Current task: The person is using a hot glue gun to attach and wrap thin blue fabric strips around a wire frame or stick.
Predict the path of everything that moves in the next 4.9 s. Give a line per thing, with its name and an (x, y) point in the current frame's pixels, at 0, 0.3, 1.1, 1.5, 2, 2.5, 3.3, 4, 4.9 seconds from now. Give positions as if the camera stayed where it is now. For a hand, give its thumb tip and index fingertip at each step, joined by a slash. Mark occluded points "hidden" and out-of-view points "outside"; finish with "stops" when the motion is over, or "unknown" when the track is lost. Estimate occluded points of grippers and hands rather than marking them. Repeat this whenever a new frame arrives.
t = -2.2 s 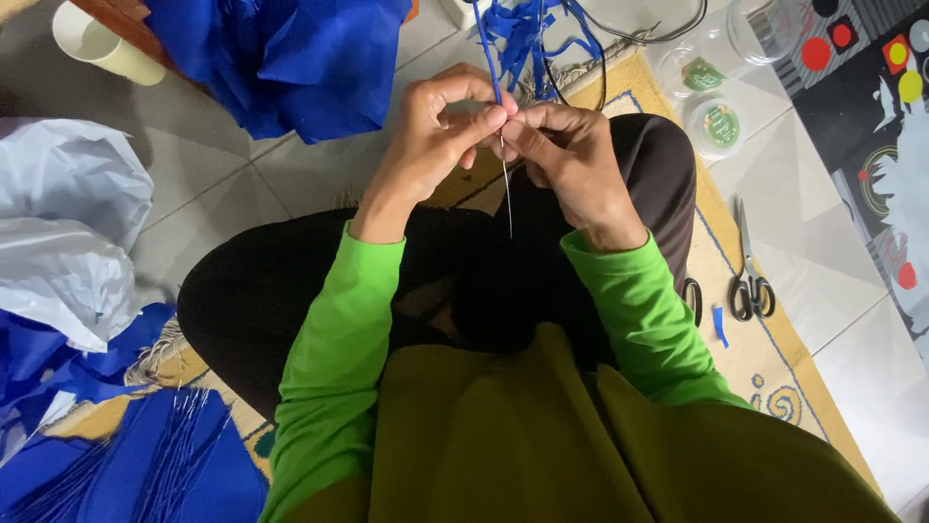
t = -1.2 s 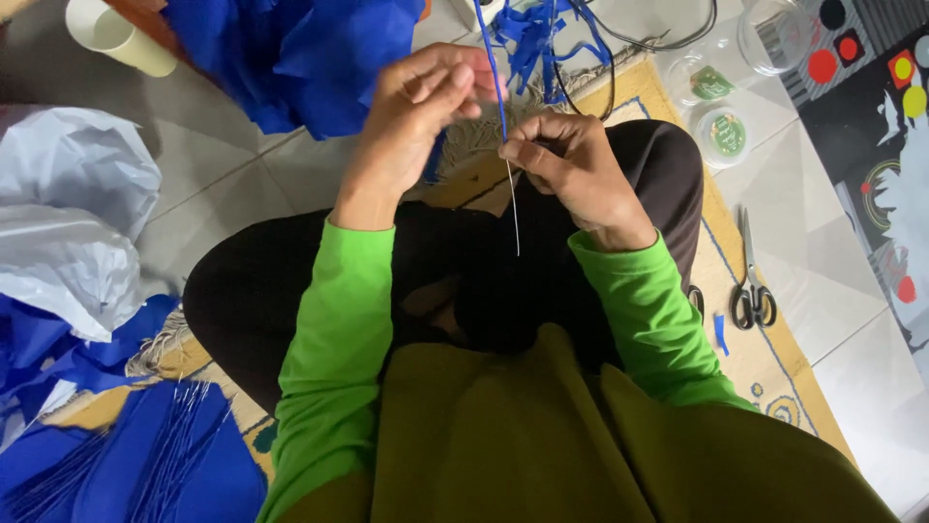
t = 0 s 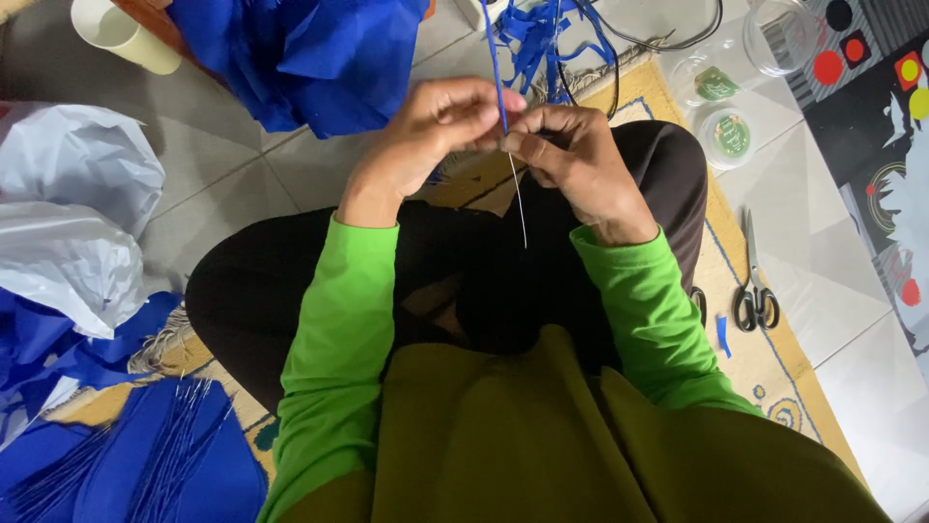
wire wrapped in blue fabric strip: (502, 110) (499, 95) (395, 37) outside outside outside outside outside outside
orange hot glue gun: hidden hidden hidden outside hidden hidden (492, 54) (498, 65) (498, 72)
left hand: (499, 120)/(515, 116) (511, 120)/(512, 110) (411, 41)/(410, 41) (320, 3)/(326, 15) outside/(326, 7) outside outside outside/(330, 3) outside/(334, 3)
right hand: (506, 137)/(506, 144) (501, 125)/(496, 132) outside outside unknown

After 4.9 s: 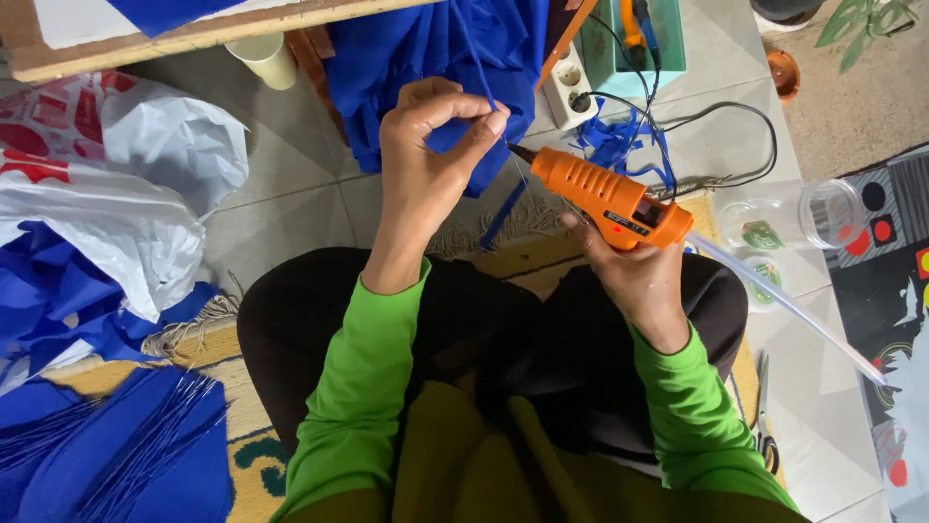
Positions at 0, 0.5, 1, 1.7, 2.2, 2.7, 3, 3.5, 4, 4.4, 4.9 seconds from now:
wire wrapped in blue fabric strip: (483, 81) (485, 81) (483, 80) (438, 65) (426, 35) (448, 55) (517, 108) (560, 132) (584, 141) (557, 141) (563, 146)
orange hot glue gun: (607, 200) (608, 201) (608, 202) (757, 78) hidden hidden hidden hidden hidden hidden hidden
left hand: (505, 117)/(497, 118) (506, 120)/(499, 116) (503, 118)/(495, 116) (475, 109)/(467, 103) (485, 106)/(475, 95) (495, 117)/(490, 112) (547, 171)/(539, 171) (576, 181)/(569, 181) (593, 184)/(595, 159) (580, 176)/(570, 155) (589, 165)/(574, 161)
right hand: (569, 218)/(588, 221) (572, 216)/(586, 216) (573, 219)/(587, 212) (750, 87)/(776, 67) unknown

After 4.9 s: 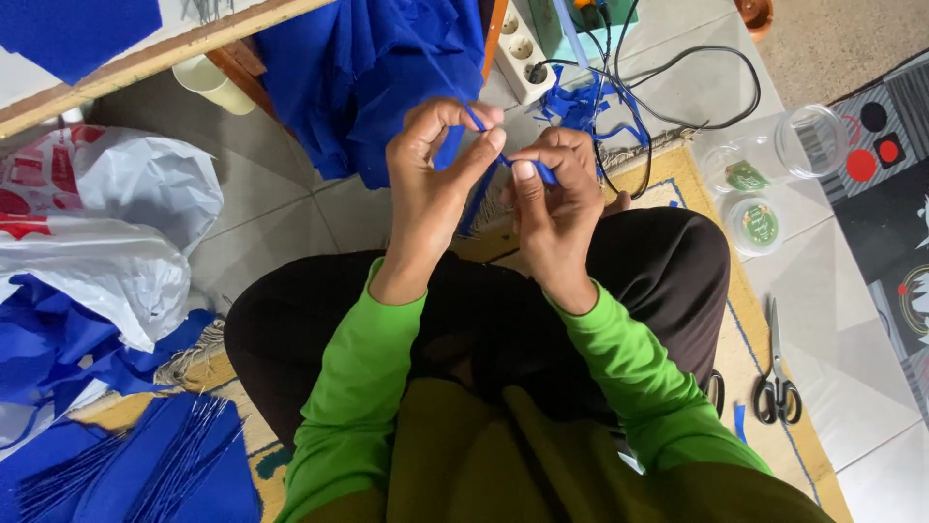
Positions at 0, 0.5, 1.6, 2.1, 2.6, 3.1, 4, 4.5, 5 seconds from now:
wire wrapped in blue fabric strip: (473, 116) (482, 108) (480, 109) (473, 111) (470, 108) (450, 114) (475, 119) (472, 114) (481, 126)
left hand: (503, 130)/(488, 129) (498, 137)/(504, 112) (497, 137)/(509, 122) (497, 133)/(490, 131) (496, 127)/(485, 140) (444, 111)/(463, 112) (500, 141)/(493, 156) (494, 131)/(478, 147) (506, 146)/(508, 158)
right hand: (522, 157)/(506, 155) (531, 150)/(515, 154) (526, 162)/(512, 162) (523, 162)/(507, 158) (513, 164)/(514, 155) (510, 169)/(509, 174) (527, 157)/(516, 166) stops

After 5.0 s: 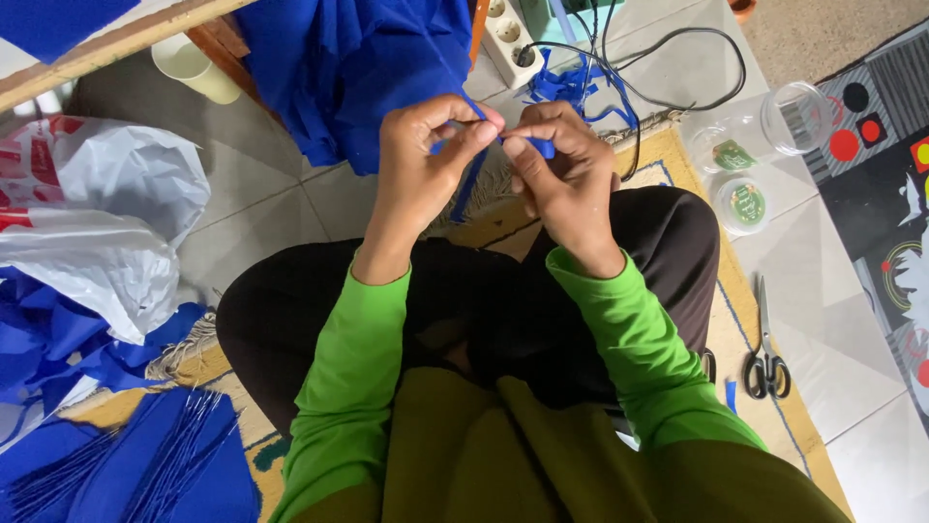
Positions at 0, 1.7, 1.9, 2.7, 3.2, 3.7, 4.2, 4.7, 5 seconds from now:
wire wrapped in blue fabric strip: (470, 102) (217, 11) (339, 47) (421, 72) (421, 85) (263, 65) (249, 29) (238, 84) (269, 105)
orange hot glue gun: hidden outside outside outside outside (726, 8) (585, 70) (553, 111) (564, 119)
left hand: (496, 121)/(498, 134) (320, 56)/(338, 74) (407, 89)/(417, 82) (481, 109)/(487, 103) (488, 114)/(484, 105) (299, 67)/(313, 70) (337, 21)/(352, 18) (366, 49)/(376, 40) (388, 59)/(398, 49)
right hand: (509, 140)/(505, 142) outside outside outside (544, 11)/outside outside (539, 113)/(550, 86) (516, 145)/(534, 133) (520, 154)/(551, 151)

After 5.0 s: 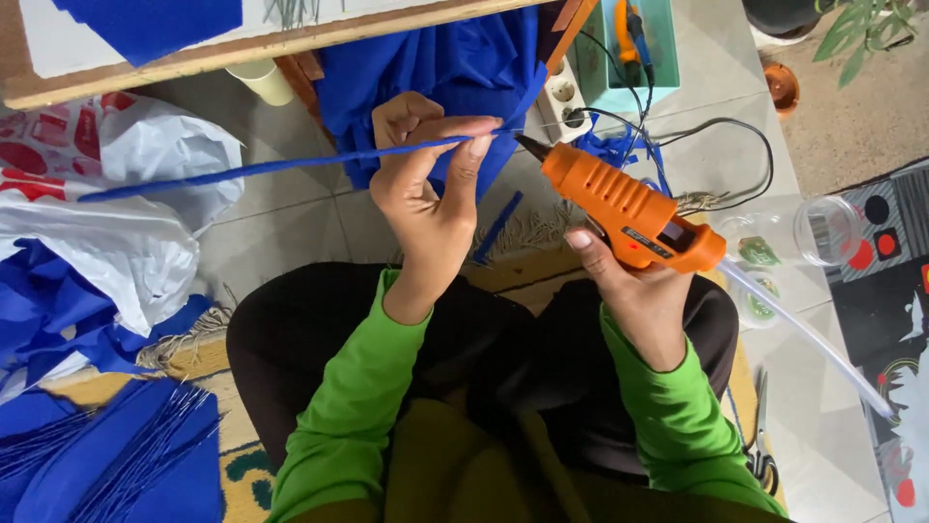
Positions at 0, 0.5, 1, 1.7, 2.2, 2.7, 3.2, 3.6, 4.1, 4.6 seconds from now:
wire wrapped in blue fabric strip: (356, 155) (357, 164) (357, 171) (343, 164) (356, 164) (366, 178) (374, 183) stops
left hand: (481, 134)/(492, 126) (483, 136)/(498, 127) (483, 135)/(495, 131) (471, 132)/(481, 129) (481, 136)/(493, 126) (488, 145)/(502, 139) (487, 143)/(505, 136) (488, 146)/(502, 141) (484, 146)/(499, 137) (487, 146)/(502, 145)
right hand: (576, 233)/(606, 235) (574, 223)/(600, 220) (572, 227)/(602, 214) (591, 228)/(623, 190) (587, 230)/(621, 214) (574, 226)/(603, 221) (578, 222)/(607, 218) (580, 219)/(611, 223) (581, 230)/(613, 226) (580, 222)/(606, 221)

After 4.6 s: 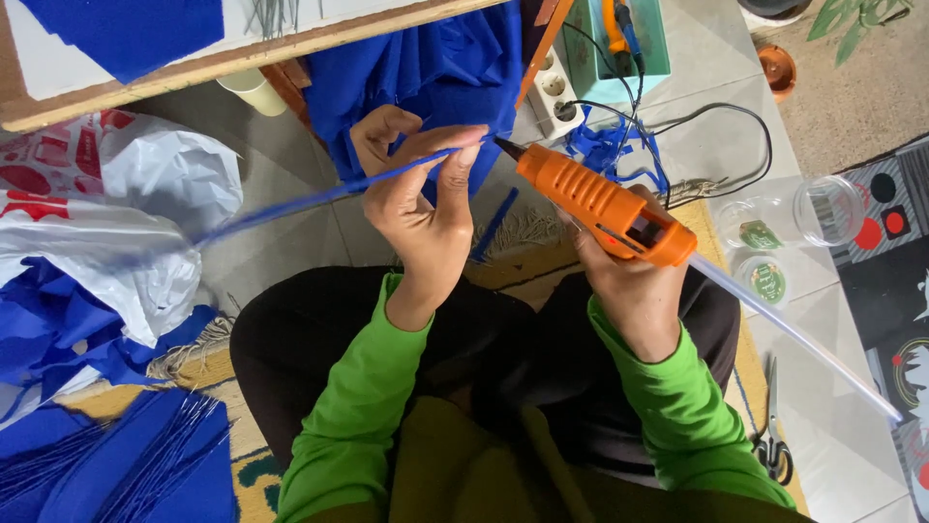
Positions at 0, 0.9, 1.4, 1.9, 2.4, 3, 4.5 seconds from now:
wire wrapped in blue fabric strip: (354, 185) (345, 178) (342, 121) (308, 117) (376, 111) (586, 217) (598, 241)
orange hot glue gun: (602, 206) (604, 206) (684, 198) (725, 165) (901, 174) (663, 105) (652, 112)
left hand: (465, 142)/(479, 141) (458, 139)/(475, 137) (445, 129)/(456, 133) (445, 129)/(456, 127) (445, 123)/(452, 138) (620, 269)/(626, 264) (603, 252)/(609, 247)
right hand: (566, 214)/(593, 212) (580, 213)/(613, 232) (625, 211)/(681, 191) (673, 215)/(662, 185) (921, 283)/outside (693, 106)/(709, 89) (655, 135)/(702, 108)

